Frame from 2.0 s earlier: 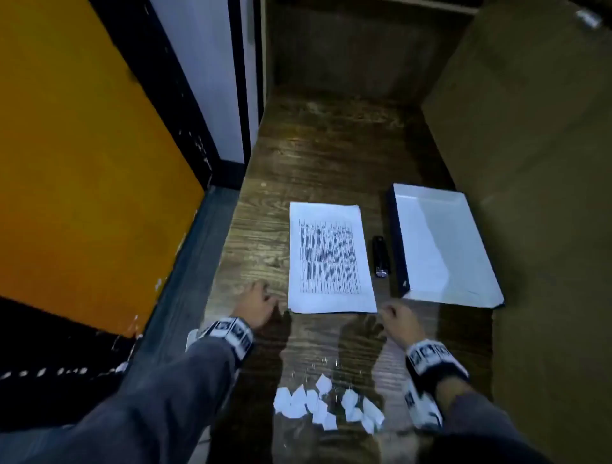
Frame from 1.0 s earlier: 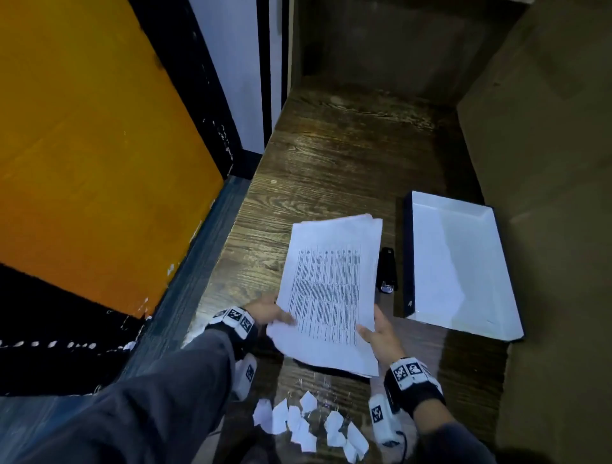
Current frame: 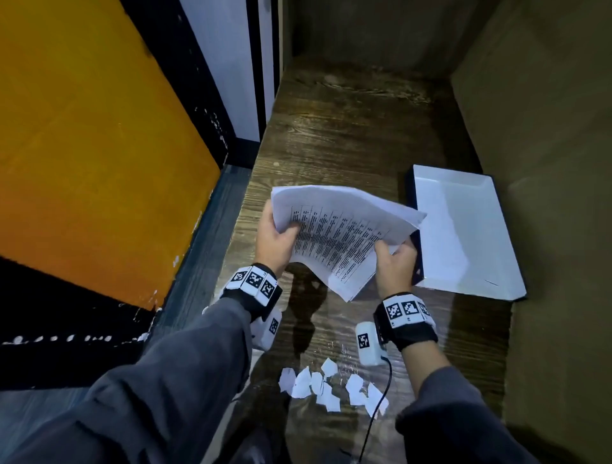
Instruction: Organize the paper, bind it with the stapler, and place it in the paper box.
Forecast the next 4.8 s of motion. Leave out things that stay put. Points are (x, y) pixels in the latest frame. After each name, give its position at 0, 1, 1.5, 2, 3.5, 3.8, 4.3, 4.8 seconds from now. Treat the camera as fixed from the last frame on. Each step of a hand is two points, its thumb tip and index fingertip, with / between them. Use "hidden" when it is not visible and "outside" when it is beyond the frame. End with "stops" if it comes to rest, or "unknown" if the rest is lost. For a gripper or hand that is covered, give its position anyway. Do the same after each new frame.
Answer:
stack of printed paper sheets: (340, 232) (342, 237) (326, 246) (317, 268) (314, 267) (309, 268) (310, 268) (308, 261)
black stapler: (394, 241) (394, 241) (394, 241) (394, 241) (325, 169) (323, 174) (328, 175) (336, 173)
left hand: (298, 224)/(294, 199) (299, 222)/(297, 195) (292, 214)/(291, 191) (292, 231)/(286, 220) (304, 221)/(309, 196) (301, 215)/(303, 196) (307, 217)/(304, 200) (301, 217)/(299, 205)
right hand: (378, 242)/(378, 232) (380, 244)/(385, 227) (362, 239)/(365, 224) (354, 254)/(349, 239) (315, 154)/(325, 158) (313, 155)/(320, 162) (330, 153)/(326, 164) (328, 160)/(344, 158)

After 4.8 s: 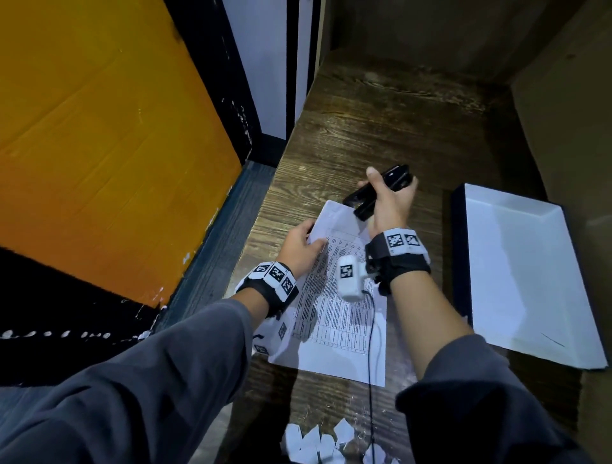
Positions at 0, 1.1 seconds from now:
stack of printed paper sheets: (332, 297) (339, 249)
black stapler: (378, 190) (419, 269)
left hand: (328, 239)/(327, 223) (310, 196)/(308, 177)
right hand: (369, 172)/(390, 172) (380, 277)/(402, 255)

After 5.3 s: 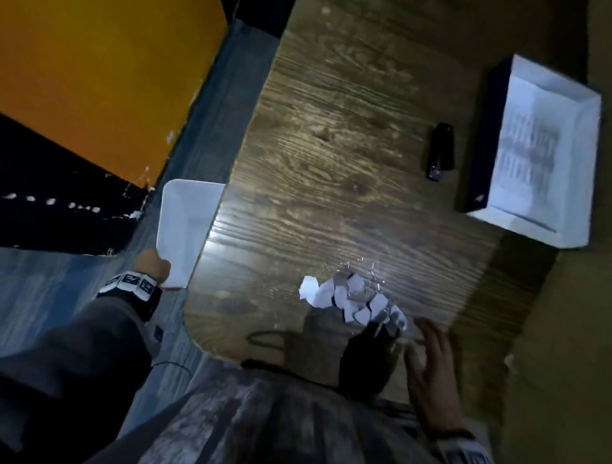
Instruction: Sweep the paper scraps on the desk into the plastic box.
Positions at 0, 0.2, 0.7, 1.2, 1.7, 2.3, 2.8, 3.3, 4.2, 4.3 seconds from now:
pile of white paper scraps: (351, 299) (351, 299) (306, 292) (311, 296) (308, 295) (268, 267) (268, 269) (268, 266) (259, 261) (263, 266)
white plastic box: (189, 232) (181, 238) (174, 246) (173, 250) (176, 241) (174, 243) (176, 236) stops
left hand: (158, 264)/(155, 260) (148, 271)/(144, 269) (138, 279)/(135, 272) (133, 279)/(130, 276) (136, 273)/(134, 267) (128, 274)/(127, 268) (134, 267)/(135, 265) (135, 264)/(134, 265) (130, 266)/(135, 255) (132, 268)/(136, 257)

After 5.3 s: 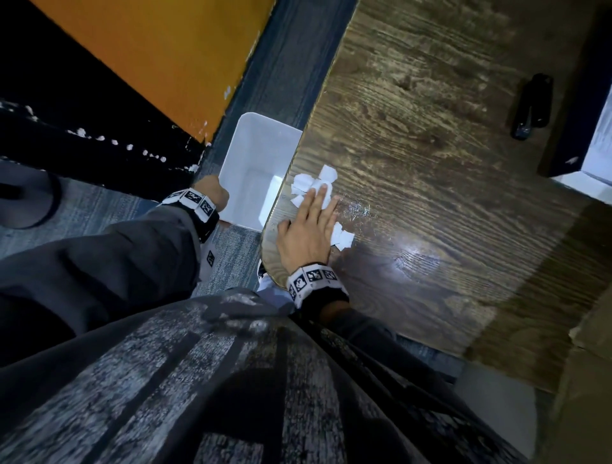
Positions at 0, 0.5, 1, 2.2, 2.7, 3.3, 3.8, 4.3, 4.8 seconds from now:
pile of white paper scraps: (318, 194) (305, 187) (304, 185) (338, 236) (339, 235) (277, 195) (279, 184) (277, 185) (270, 199)
left hand: (216, 183)/(218, 198) (220, 184)/(225, 176) (222, 188)/(228, 177) (220, 187)/(230, 174) (218, 185)/(217, 179) (224, 190)/(229, 183) (231, 194)/(236, 182) (219, 192)/(228, 183) (215, 189)/(226, 176)
right hand: (288, 220)/(316, 190) (315, 202)/(345, 185) (292, 199)/(324, 180) (272, 198)/(254, 187) (344, 249)/(380, 237) (261, 218)/(293, 193) (241, 215)/(254, 184) (255, 201)/(249, 195) (278, 193)/(274, 184)

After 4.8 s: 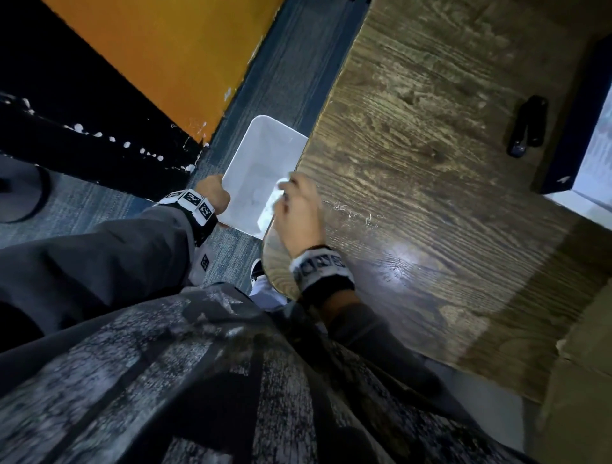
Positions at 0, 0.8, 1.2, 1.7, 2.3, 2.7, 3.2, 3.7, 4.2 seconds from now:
pile of white paper scraps: (272, 205) (281, 189) (280, 188) (275, 200) (280, 184) (270, 197) (271, 200) (276, 191) (274, 198)
white plastic box: (260, 176) (268, 171) (269, 166) (269, 172) (269, 166) (264, 169) stops
left hand: (217, 193)/(228, 180) (228, 189)/(235, 181) (230, 189)/(239, 180) (228, 190)/(237, 180) (226, 187)/(235, 178) (221, 186)/(233, 176) (222, 189)/(235, 175) (228, 189)/(237, 182) (224, 187)/(235, 178)
right hand: (282, 199)/(279, 190) (278, 201)/(310, 184) (249, 207)/(249, 184) (362, 231)/(399, 230) (244, 214)/(272, 191) (312, 209)/(317, 191) (329, 195)/(364, 185) (235, 223)/(240, 191) (447, 217)/(464, 209)

